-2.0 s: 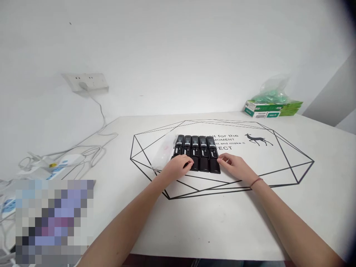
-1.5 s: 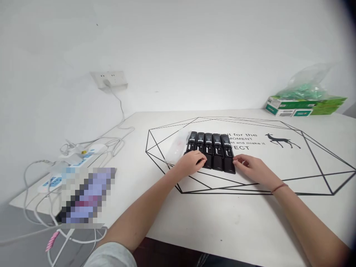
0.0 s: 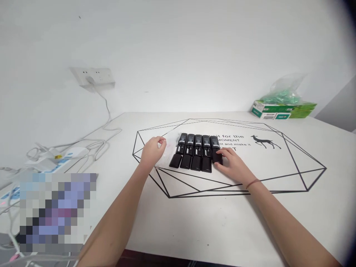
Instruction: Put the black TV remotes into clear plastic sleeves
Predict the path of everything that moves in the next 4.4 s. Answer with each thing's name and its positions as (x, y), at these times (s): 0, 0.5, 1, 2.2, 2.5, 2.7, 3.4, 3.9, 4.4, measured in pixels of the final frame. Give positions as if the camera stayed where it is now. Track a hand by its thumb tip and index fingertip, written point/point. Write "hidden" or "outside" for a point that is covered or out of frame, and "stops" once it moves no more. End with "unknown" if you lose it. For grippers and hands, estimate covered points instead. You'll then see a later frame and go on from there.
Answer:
black TV remote: (215, 146) (214, 146) (223, 141) (196, 154) (192, 158) (190, 160) (188, 165) (195, 155) (208, 148)
clear plastic sleeve: hidden hidden hidden (157, 140) (158, 141) (160, 140) (163, 138) (170, 138) (188, 139)
black battery cover: (217, 157) (216, 153) (227, 152) hidden hidden hidden hidden hidden hidden
left hand: (164, 142)/(165, 142) (175, 146)/(177, 148) (177, 147)/(180, 149) (158, 136)/(158, 137) (158, 138)/(157, 139) (161, 139)/(160, 140) (163, 139)/(161, 142) (171, 140)/(173, 138) (196, 151)/(196, 155)
right hand: (218, 163)/(217, 154) (214, 154)/(219, 155) (226, 151)/(223, 148) (200, 168)/(203, 158) (196, 171)/(198, 160) (195, 172)/(197, 161) (195, 177)/(194, 165) (199, 167)/(202, 157) (201, 158)/(210, 153)

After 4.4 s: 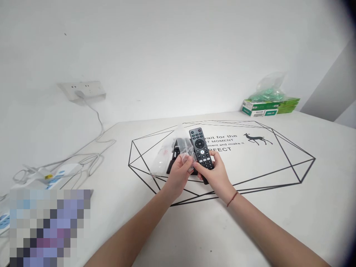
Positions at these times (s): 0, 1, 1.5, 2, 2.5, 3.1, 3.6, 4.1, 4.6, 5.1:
black TV remote: (202, 152) (196, 154) (187, 163) (191, 160) (189, 163) (184, 169) (173, 170) (190, 148) (179, 149) (185, 143)
clear plastic sleeve: (182, 145) (160, 144) (156, 143) (161, 144) (174, 141) (168, 148) (162, 151) (189, 146) (179, 149) (185, 144)
left hand: (191, 156)/(191, 160) (168, 145)/(169, 152) (166, 146)/(163, 151) (169, 146)/(169, 148) (178, 152)/(186, 152) (173, 147)/(180, 145) (173, 149)/(173, 147) (196, 161)/(201, 167) (189, 157)/(194, 154) (198, 163)/(203, 166)
right hand: (196, 163)/(205, 157) (196, 170)/(201, 160) (193, 178)/(193, 168) (195, 175)/(195, 165) (194, 176)/(191, 163) (185, 183)/(188, 178) (182, 198)/(179, 169) (195, 178)/(194, 157) (197, 174)/(189, 164) (200, 172)/(194, 167)

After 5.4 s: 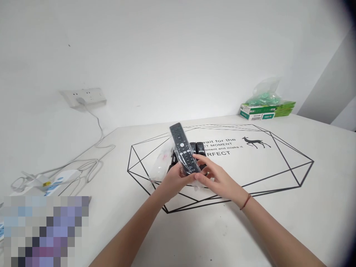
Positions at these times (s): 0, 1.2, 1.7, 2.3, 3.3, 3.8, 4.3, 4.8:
black TV remote: (184, 149) (202, 149) (194, 148) (192, 151) (203, 145) (236, 144) (235, 144) (230, 145)
clear plastic sleeve: (184, 150) (200, 151) (194, 150) (192, 151) (202, 145) (236, 144) (235, 144) (230, 145)
left hand: (198, 173)/(197, 160) (194, 169)/(192, 173) (195, 173)/(195, 158) (195, 174)/(197, 157) (195, 167)/(193, 157) (195, 173)/(201, 171) (195, 174)/(200, 173) (196, 175)/(201, 174)
right hand: (199, 174)/(194, 158) (202, 169)/(200, 154) (202, 174)/(197, 156) (203, 174)/(197, 155) (207, 159)/(205, 151) (241, 147)/(240, 146) (239, 152)/(239, 147) (230, 153)/(232, 148)

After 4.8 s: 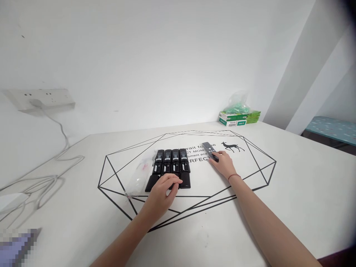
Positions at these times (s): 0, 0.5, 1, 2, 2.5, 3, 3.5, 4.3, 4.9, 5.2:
black TV remote: (184, 159) (184, 159) (185, 163) (185, 164) (185, 164) (184, 162) (182, 154) (171, 169) (174, 170) (172, 176)
clear plastic sleeve: hidden hidden hidden hidden hidden hidden hidden hidden (141, 167) (130, 160)
black battery cover: (186, 180) (186, 180) (188, 184) (186, 173) (185, 172) (186, 169) (185, 168) (175, 183) hidden hidden
left hand: (177, 185)/(182, 184) (174, 184)/(179, 182) (174, 183)/(180, 182) (175, 185)/(181, 185) (175, 185)/(182, 186) (176, 186)/(182, 186) (176, 180)/(173, 167) (178, 183)/(175, 175) (142, 173)/(139, 168) (129, 161)/(129, 161)
right hand: (211, 159)/(212, 154) (186, 183)/(185, 165) (186, 196)/(182, 180) (189, 182)/(185, 172) (185, 178)/(182, 172) (184, 171)/(189, 171) (186, 173)/(185, 165) (171, 191)/(172, 178) (177, 179)/(173, 182) (175, 185)/(171, 191)

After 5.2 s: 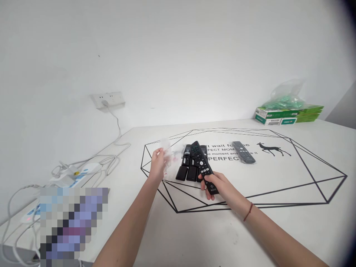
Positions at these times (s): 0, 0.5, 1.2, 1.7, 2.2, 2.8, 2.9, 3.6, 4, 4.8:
black TV remote: (204, 167) (191, 184) (192, 184) (194, 177) (184, 170) (194, 157) (194, 156) (193, 149) (201, 153) (210, 151)
clear plastic sleeve: (165, 148) (161, 149) (161, 149) (174, 150) (177, 154) (194, 157) (194, 156) (193, 150) (201, 153) (210, 151)
left hand: (164, 150)/(164, 150) (162, 151)/(158, 150) (162, 151)/(155, 149) (177, 153)/(167, 148) (183, 156)/(185, 153) (203, 169)/(201, 164) (203, 169)/(200, 163) (202, 168)/(199, 157) (209, 177)/(208, 162) (202, 161)/(205, 162)
right hand: (205, 176)/(201, 181) (197, 195)/(193, 199) (197, 194)/(191, 198) (197, 184)/(194, 192) (194, 195)/(192, 174) (207, 179)/(201, 165) (207, 178)/(201, 166) (208, 176)/(202, 161) (211, 177)/(203, 159) (216, 170)/(209, 158)

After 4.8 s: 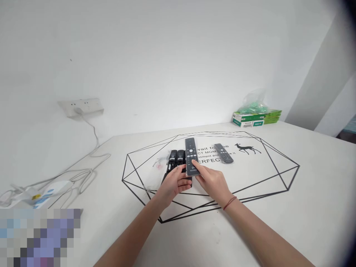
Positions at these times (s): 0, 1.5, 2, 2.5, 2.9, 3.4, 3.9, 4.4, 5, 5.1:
black TV remote: (192, 156) (211, 154) stops
black TV remote: (183, 161) (183, 161) (184, 170) (185, 170) (186, 170) (187, 169) (177, 164) (184, 165) (188, 171) (188, 172)
clear plastic sleeve: (192, 156) (211, 154) stops
black battery cover: hidden (187, 180) (191, 193) (190, 178) (190, 177) (193, 175) (186, 175) (192, 177) hidden hidden
left hand: (184, 167)/(188, 167) (176, 170)/(179, 169) (178, 174)/(181, 174) (179, 174)/(183, 173) (184, 179)/(186, 177) (186, 178)/(188, 175) (187, 173)/(185, 162) (189, 174)/(189, 169) (155, 169)/(154, 167) (155, 167)/(154, 166)
right hand: (198, 174)/(191, 163) (182, 190)/(183, 169) (192, 203)/(190, 191) (190, 186)/(188, 175) (191, 181)/(193, 175) (192, 176)/(194, 170) (188, 181)/(187, 171) (187, 183)/(185, 173) (196, 180)/(189, 177) (195, 180)/(189, 178)

